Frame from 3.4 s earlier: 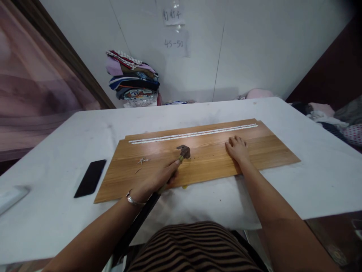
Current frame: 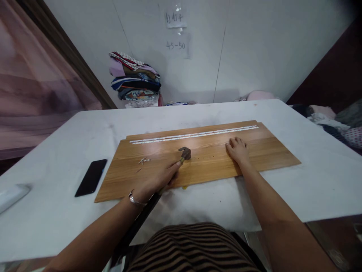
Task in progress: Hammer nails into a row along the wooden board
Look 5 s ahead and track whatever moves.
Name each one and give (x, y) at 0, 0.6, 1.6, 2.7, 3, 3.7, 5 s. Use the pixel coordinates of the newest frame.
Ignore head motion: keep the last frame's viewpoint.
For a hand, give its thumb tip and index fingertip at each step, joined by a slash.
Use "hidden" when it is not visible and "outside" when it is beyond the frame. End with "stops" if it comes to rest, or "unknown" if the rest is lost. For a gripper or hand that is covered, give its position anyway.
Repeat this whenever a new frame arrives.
left hand: (181, 161)/(177, 174) (181, 160)/(177, 175) (180, 161)/(177, 175) (179, 160)/(176, 175) (181, 161)/(177, 174) (181, 160)/(177, 174) (181, 151)/(181, 160)

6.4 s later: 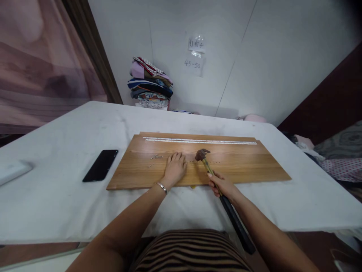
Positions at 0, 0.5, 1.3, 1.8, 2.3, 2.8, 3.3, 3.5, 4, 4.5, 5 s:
left hand: (185, 162)/(185, 157) (186, 162)/(188, 157) (186, 163)/(192, 160) (186, 163)/(190, 162) stops

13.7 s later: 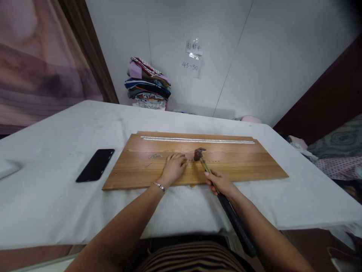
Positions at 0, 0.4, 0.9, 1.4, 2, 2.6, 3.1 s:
claw hammer with black grip: (219, 194) (218, 193) (219, 192) (219, 193) (220, 192) (221, 189) (178, 169)
left hand: (185, 163)/(188, 162) (185, 163)/(188, 162) (185, 163)/(188, 162) (185, 163)/(188, 161) (185, 163)/(188, 162) (185, 162)/(188, 161) (195, 135)/(195, 143)
right hand: (201, 172)/(207, 176) (201, 171)/(206, 176) (202, 172)/(207, 176) (202, 171)/(208, 176) (202, 171)/(209, 176) (204, 165)/(209, 170) (179, 149)/(179, 148)

